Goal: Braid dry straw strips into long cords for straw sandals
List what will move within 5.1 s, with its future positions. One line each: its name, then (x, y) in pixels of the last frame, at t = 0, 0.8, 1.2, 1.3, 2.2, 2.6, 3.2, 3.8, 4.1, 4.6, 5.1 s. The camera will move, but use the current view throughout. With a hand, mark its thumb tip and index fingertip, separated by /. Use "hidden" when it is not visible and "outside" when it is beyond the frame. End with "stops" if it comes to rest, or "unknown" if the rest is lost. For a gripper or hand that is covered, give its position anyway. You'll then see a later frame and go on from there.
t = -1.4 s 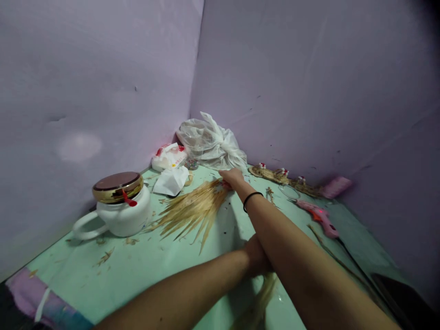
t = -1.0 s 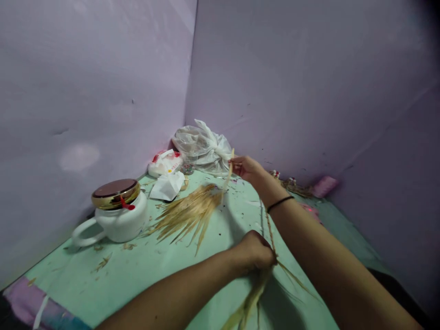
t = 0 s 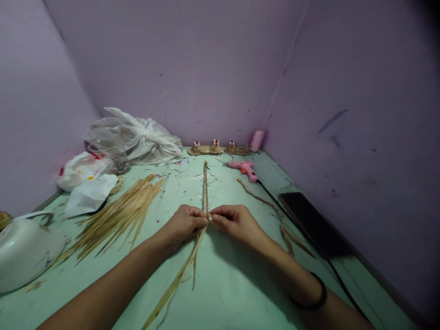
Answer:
left hand: (210, 223)/(207, 225) (211, 223)/(208, 227) (210, 223)/(207, 226) (209, 223)/(206, 227) (202, 229)/(202, 238) (216, 241)/(215, 244) (208, 225)/(205, 226) (210, 225)/(208, 229) (212, 223)/(209, 228) (209, 223)/(204, 225) (205, 226)/(205, 230)
right hand: (213, 218)/(207, 218) (211, 224)/(209, 232) (209, 222)/(207, 228) (209, 221)/(209, 228) (209, 224)/(210, 228) (207, 221)/(212, 226) (209, 222)/(211, 227) (206, 223)/(214, 224) (206, 222)/(214, 224) (210, 221)/(213, 221) (208, 224)/(210, 225)

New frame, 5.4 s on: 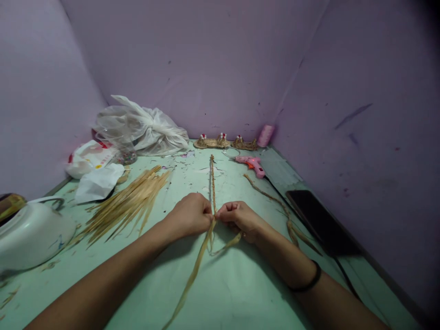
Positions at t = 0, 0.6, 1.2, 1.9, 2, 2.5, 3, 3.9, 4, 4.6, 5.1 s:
left hand: (211, 219)/(208, 226) (211, 218)/(203, 226) (222, 220)/(218, 228) (219, 217)/(214, 223) (218, 218)/(213, 224) (216, 223)/(215, 226) (217, 222)/(213, 226) (215, 228)/(210, 238) (216, 228)/(213, 243) (214, 216)/(212, 223) (212, 225)/(210, 229)
right hand: (217, 217)/(220, 218) (218, 215)/(219, 216) (218, 217)/(221, 221) (217, 216)/(219, 218) (218, 216)/(218, 218) (221, 223)/(223, 230) (223, 214)/(223, 220) (216, 221)/(218, 223) (216, 220)/(217, 221) (214, 221)/(217, 219) (216, 225)/(215, 225)

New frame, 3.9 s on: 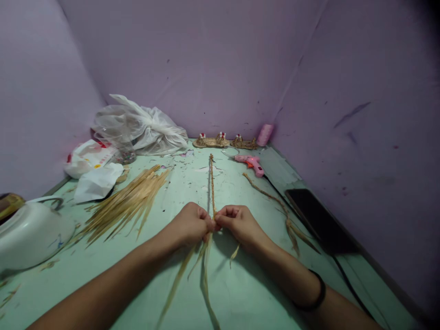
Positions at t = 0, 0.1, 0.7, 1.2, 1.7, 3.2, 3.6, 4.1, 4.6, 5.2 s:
left hand: (214, 226)/(209, 237) (215, 227)/(212, 242) (213, 215)/(211, 222) (211, 224)/(209, 228) (215, 223)/(210, 229) (224, 237)/(221, 246) (214, 225)/(213, 231) (214, 229)/(208, 233) (215, 227)/(213, 231) (214, 226)/(210, 239)
right hand: (215, 219)/(217, 222) (215, 218)/(216, 220) (212, 220)/(215, 218) (215, 224)/(214, 223) (220, 230)/(218, 235) (215, 222)/(218, 223) (213, 228)/(215, 224) (217, 231)/(220, 236) (220, 227)/(218, 231) (217, 222)/(221, 226)

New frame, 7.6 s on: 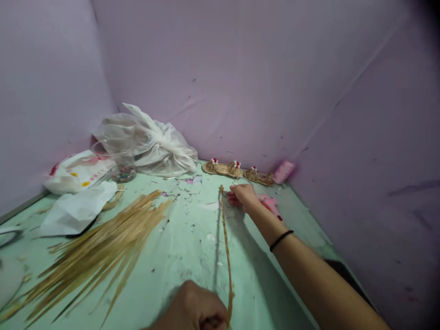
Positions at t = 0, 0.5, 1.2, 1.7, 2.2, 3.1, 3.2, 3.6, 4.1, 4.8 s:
braided straw cord: (227, 247) (230, 243) (197, 220) (219, 213) (219, 217) (216, 217) (215, 217) (213, 216) (207, 211) (210, 213)
right hand: (227, 189)/(228, 190) (220, 186)/(225, 185) (223, 205)/(222, 197) (231, 214)/(230, 199) (228, 217)/(224, 204) (228, 210)/(223, 204) (228, 209)/(224, 206) (221, 216)/(219, 215) (222, 217)/(218, 204) (219, 221)/(218, 206)

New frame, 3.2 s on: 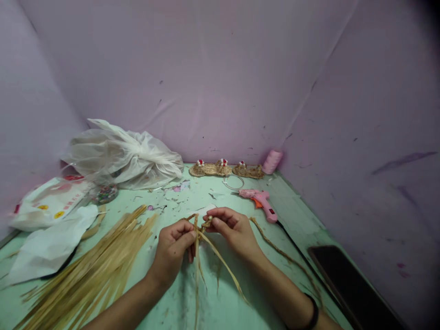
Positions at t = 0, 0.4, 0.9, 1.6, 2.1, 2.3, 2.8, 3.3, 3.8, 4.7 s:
braided straw cord: (199, 229) (197, 228) (192, 223) (193, 226) (188, 208) (196, 210) (191, 259) (204, 239) stops
left hand: (199, 232)/(195, 242) (199, 234)/(195, 244) (192, 230)/(192, 236) (186, 229)/(193, 213) (192, 236)/(195, 240) (187, 238)/(192, 246) (185, 246)/(186, 258) (199, 272)/(199, 280) stops
right hand: (211, 219)/(208, 215) (205, 228)/(204, 227) (209, 226)/(204, 213) (205, 232)/(202, 216) (203, 240)/(196, 221) (200, 246)/(194, 229) (206, 237)/(199, 224) (217, 183)/(218, 184) (215, 186)/(210, 186) (214, 190)/(208, 191)

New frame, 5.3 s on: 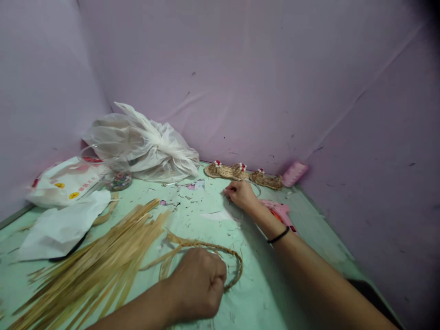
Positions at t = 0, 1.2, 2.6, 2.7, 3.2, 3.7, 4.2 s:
pink hot glue gun: (280, 210) (280, 210) (280, 205) (291, 202) (273, 196) stops
left hand: (214, 285)/(214, 292) (216, 290)/(215, 299) (217, 285)/(214, 295) (217, 285)/(215, 295) (215, 288)/(214, 295) (218, 291)/(214, 297) (219, 297)/(216, 300)
right hand: (226, 191)/(226, 194) (294, 238)/(280, 239) (291, 225)/(294, 216) (293, 222)/(300, 215) (277, 211)/(283, 208) (231, 189)/(228, 186) (229, 191)/(226, 192)

